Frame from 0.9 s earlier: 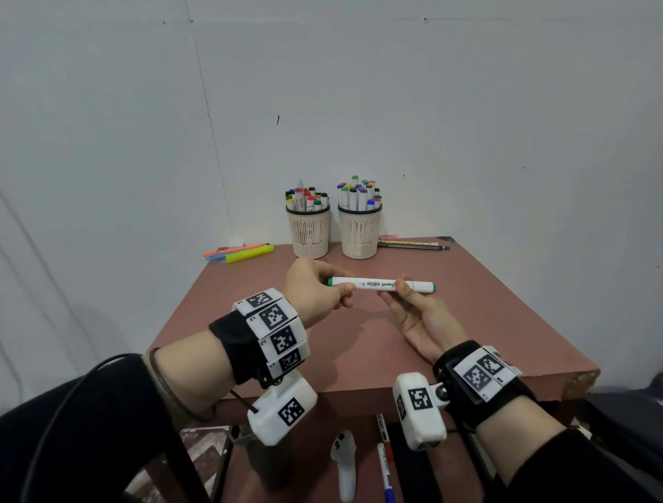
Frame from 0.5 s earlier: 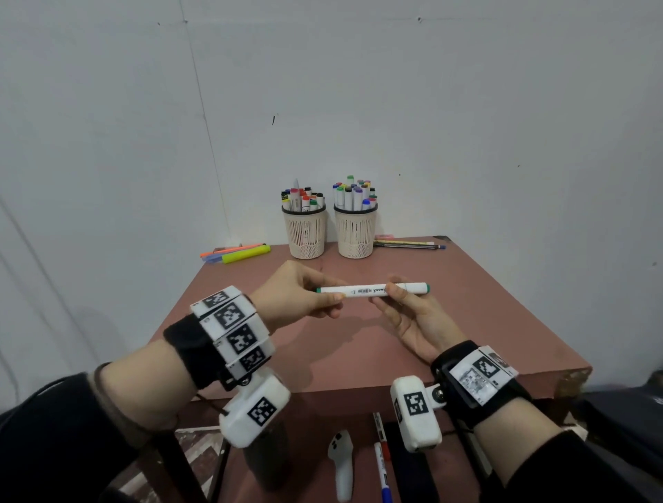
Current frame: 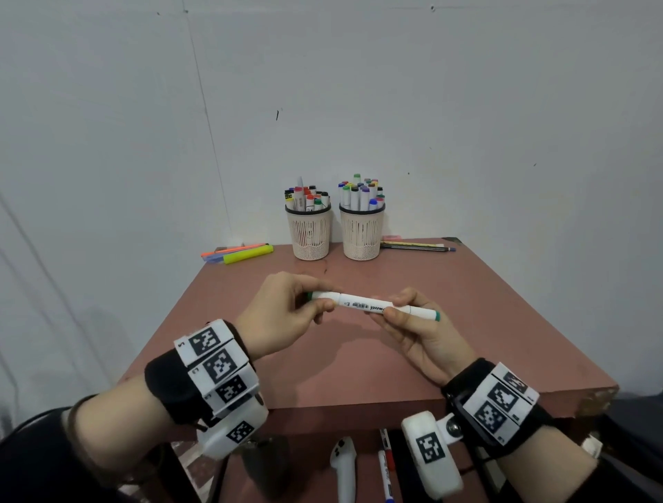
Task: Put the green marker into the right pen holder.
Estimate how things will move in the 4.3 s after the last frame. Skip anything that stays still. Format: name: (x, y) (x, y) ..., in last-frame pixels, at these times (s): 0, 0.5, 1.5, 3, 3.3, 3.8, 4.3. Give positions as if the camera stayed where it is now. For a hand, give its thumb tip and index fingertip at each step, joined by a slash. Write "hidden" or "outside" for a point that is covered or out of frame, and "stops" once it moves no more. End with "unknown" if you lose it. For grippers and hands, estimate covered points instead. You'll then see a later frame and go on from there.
white marker with green ends: (375, 306) (379, 309) (406, 142) (362, 185) (368, 176) (369, 177) (364, 181)
white slotted pen holder with markers: (310, 231) (310, 231) (310, 231) (312, 236) (311, 237) (311, 238) (312, 245)
left hand: (327, 301)/(345, 291) (343, 304)/(356, 296) (314, 207)/(300, 177) (316, 210)/(285, 186) (315, 210)/(281, 194) (318, 216)/(290, 203) (320, 224)/(293, 207)
right hand: (393, 319)/(400, 306) (395, 320)/(405, 312) (407, 134)/(424, 110) (358, 173)/(354, 167) (361, 173)/(369, 150) (341, 210)/(390, 201) (339, 218)/(380, 208)

